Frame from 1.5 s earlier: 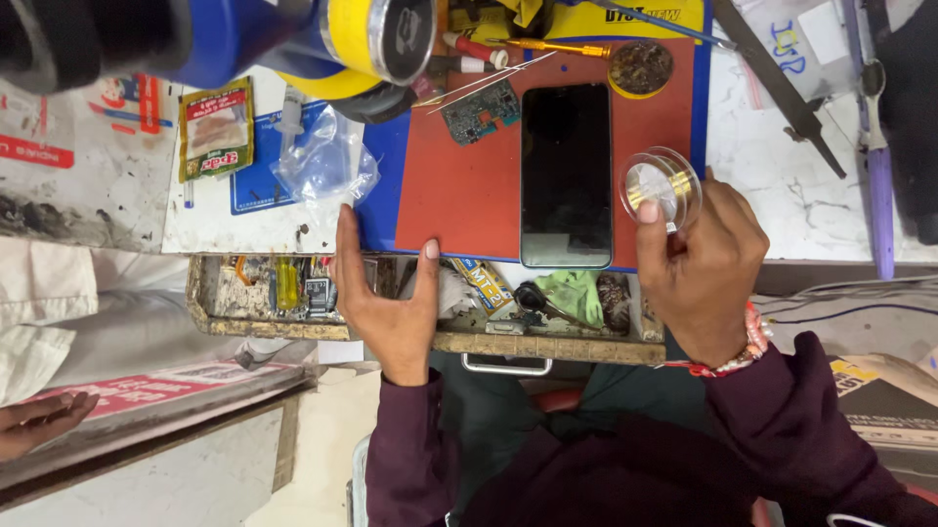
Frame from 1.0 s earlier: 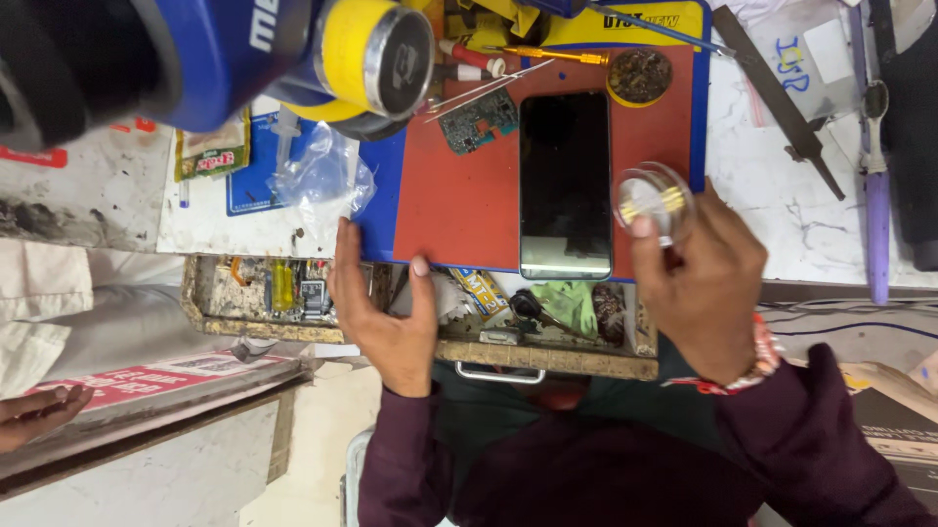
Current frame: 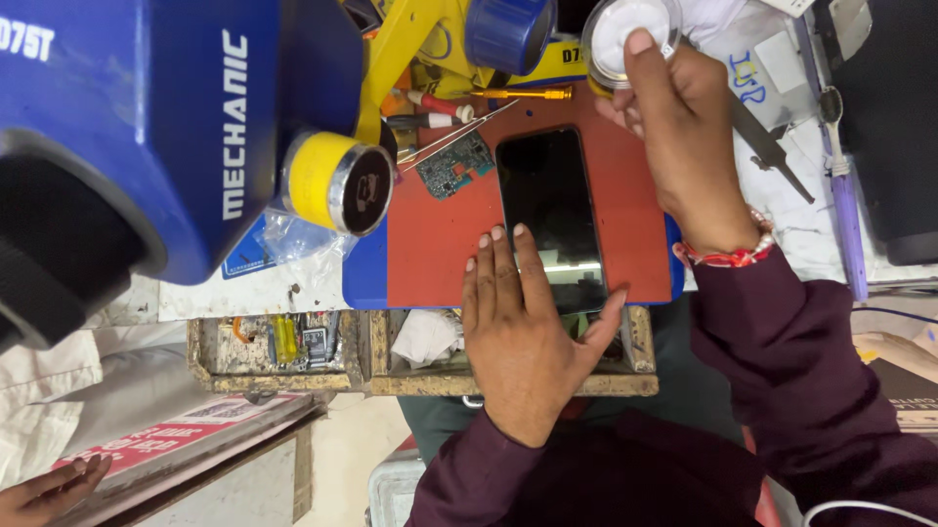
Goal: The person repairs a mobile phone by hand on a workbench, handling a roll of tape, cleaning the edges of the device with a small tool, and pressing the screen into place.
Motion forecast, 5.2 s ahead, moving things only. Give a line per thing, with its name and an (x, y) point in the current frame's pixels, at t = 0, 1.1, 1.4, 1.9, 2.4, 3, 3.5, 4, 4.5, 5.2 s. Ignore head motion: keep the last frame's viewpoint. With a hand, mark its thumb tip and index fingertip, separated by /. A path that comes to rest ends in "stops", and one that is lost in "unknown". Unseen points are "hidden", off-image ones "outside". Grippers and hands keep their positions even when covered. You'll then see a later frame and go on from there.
black smartphone with cracked screen: (551, 220) (568, 217) (568, 217) (568, 217) (568, 212) (562, 212) (571, 216) (601, 235) (602, 254) (611, 262)
clear spool of gold wire: (632, 35) (513, 111) (483, 130) (470, 89) (472, 84) hidden hidden hidden hidden hidden
left hand: (617, 287)/(514, 230) (517, 224)/(588, 174) (495, 155)/(572, 124) (491, 119)/(562, 93) (496, 116)/(560, 93) (492, 112)/(557, 96) (499, 130)/(537, 118) (488, 195)/(521, 154) (477, 221)/(507, 173) (493, 214)/(503, 186)
right hand: (642, 38)/(617, 91) (726, 135)/(693, 127) (620, 142)/(609, 116) (613, 138)/(602, 100) (611, 147)/(605, 116) (590, 303)/(609, 117) (618, 307)/(602, 139) (688, 299)/(576, 162) (690, 309)/(565, 185) (700, 317)/(579, 188)

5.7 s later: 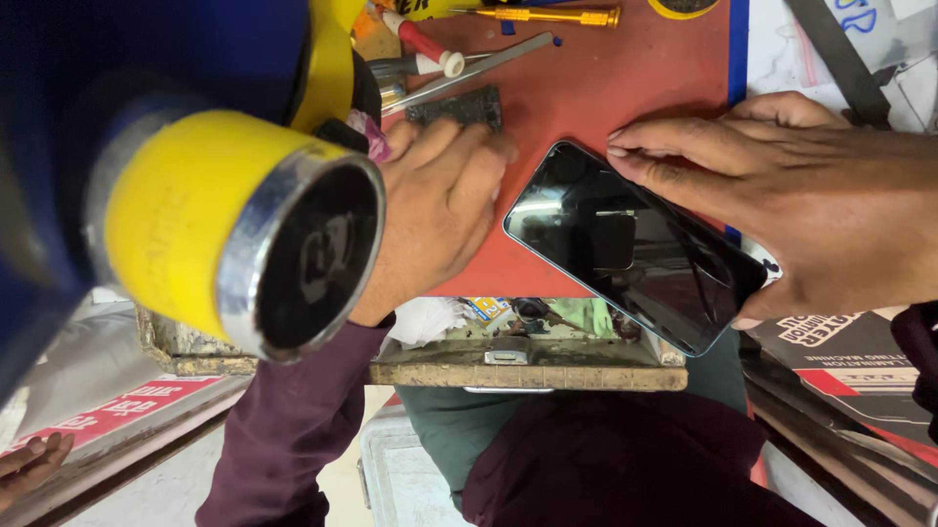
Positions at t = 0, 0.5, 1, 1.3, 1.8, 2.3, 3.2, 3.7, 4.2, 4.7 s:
clear spool of gold wire: hidden hidden (456, 215) (451, 203) (453, 231) (453, 232) (449, 236) stops
left hand: (479, 189)/(499, 150) (474, 198)/(489, 136) (449, 211)/(480, 151) (512, 258)/(517, 154) (504, 256)/(517, 150) (504, 255)/(522, 166) (496, 260)/(516, 159) (499, 260)/(526, 156) (497, 262)/(514, 148) (498, 262)/(516, 157)
right hand: (749, 326)/(612, 157) (744, 324)/(611, 162) (744, 318)/(606, 160) (744, 316)/(606, 160) (737, 316)/(610, 158) (725, 318)/(608, 156) (693, 294)/(615, 146) (608, 213)/(595, 137) (609, 213)/(587, 136) (608, 207)/(590, 147)

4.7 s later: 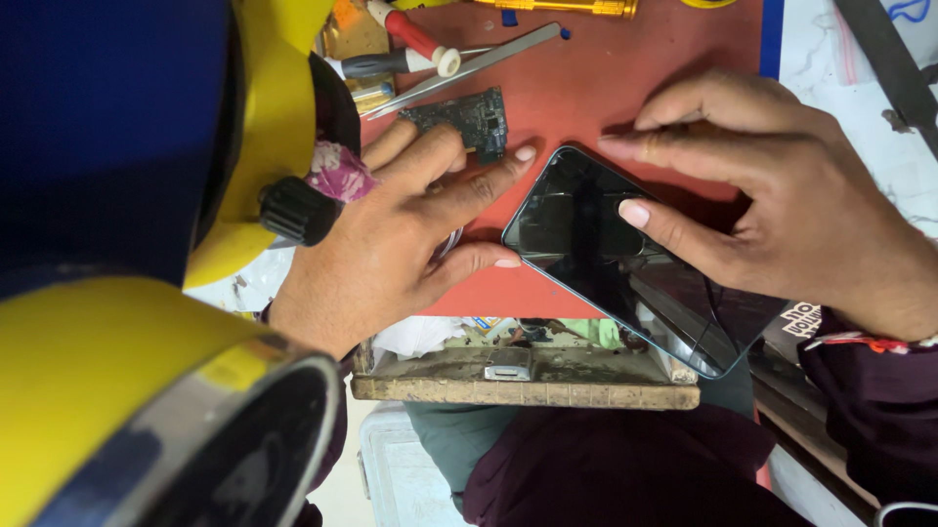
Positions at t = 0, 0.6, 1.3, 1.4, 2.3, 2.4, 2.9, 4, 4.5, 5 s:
clear spool of gold wire: (444, 240) (441, 238) (442, 233) (443, 233) (444, 234) (443, 234) (442, 232) (441, 220) stops

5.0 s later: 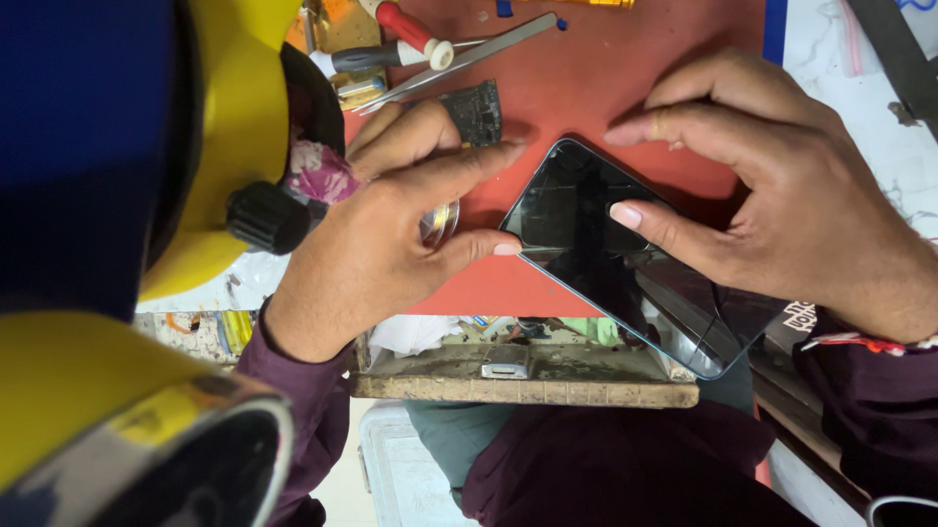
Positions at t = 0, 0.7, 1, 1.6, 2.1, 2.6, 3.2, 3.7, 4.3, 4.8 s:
left hand: (512, 259)/(522, 144) (511, 260)/(524, 146) (509, 260)/(522, 150) (509, 260)/(526, 158) (511, 262)/(524, 164) (514, 264)/(521, 173) (515, 268)/(512, 178) (515, 269)/(515, 167) (512, 272)/(516, 171) (512, 268)/(508, 174)
right hand: (627, 220)/(622, 137) (636, 192)/(624, 144) (649, 173)/(624, 145) (646, 182)/(625, 158) (645, 181)/(623, 161) (647, 184)/(623, 157) (650, 182)/(621, 159) (645, 182)/(625, 154) (649, 186)/(632, 162) (649, 186)/(640, 165)

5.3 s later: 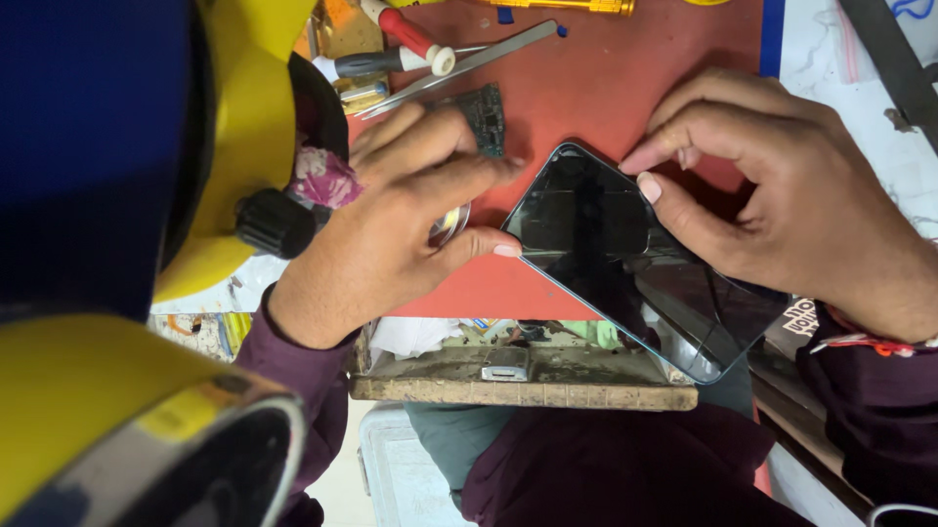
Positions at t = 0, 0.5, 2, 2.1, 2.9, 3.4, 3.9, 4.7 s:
clear spool of gold wire: (447, 222) (449, 225) (448, 225) (448, 225) (444, 229) (459, 234) (459, 242) (437, 237)
left hand: (515, 264)/(505, 184) (515, 263)/(511, 181) (510, 257)/(503, 188) (510, 256)/(504, 186) (510, 266)/(510, 181) (499, 270)/(538, 157) (500, 269)/(528, 184) (492, 256)/(484, 197)
right hand: (647, 184)/(638, 167) (646, 182)/(643, 161) (765, 189)/(728, 147) (791, 192)/(737, 178) (740, 367)/(640, 169) (751, 360)/(687, 197) (751, 361)/(668, 187) (735, 347)/(630, 163)

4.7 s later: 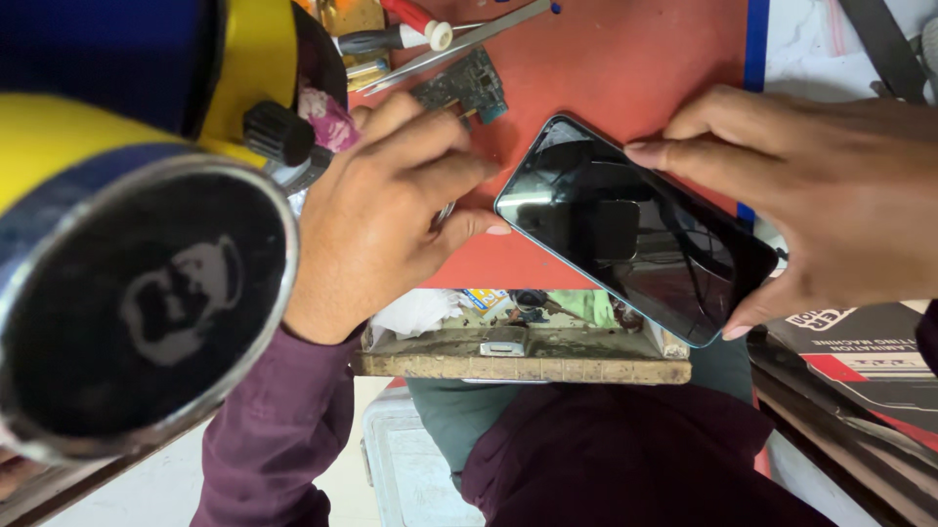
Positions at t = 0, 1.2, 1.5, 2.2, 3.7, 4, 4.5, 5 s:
clear spool of gold wire: (441, 214) hidden hidden (462, 215) (459, 208) (462, 207) hidden hidden
left hand: (493, 233)/(486, 175) (501, 241)/(522, 150) (500, 237)/(527, 150) (521, 256)/(528, 139) (524, 247)/(529, 140) (522, 245)/(530, 138) (504, 239)/(532, 145) (506, 231)/(532, 145)
right hand: (731, 327)/(629, 146) (746, 325)/(707, 173) (751, 329)/(709, 195) (748, 331)/(708, 204) (674, 113)/(722, 124) (709, 268)/(734, 176) (745, 326)/(717, 202) (751, 324)/(739, 225)

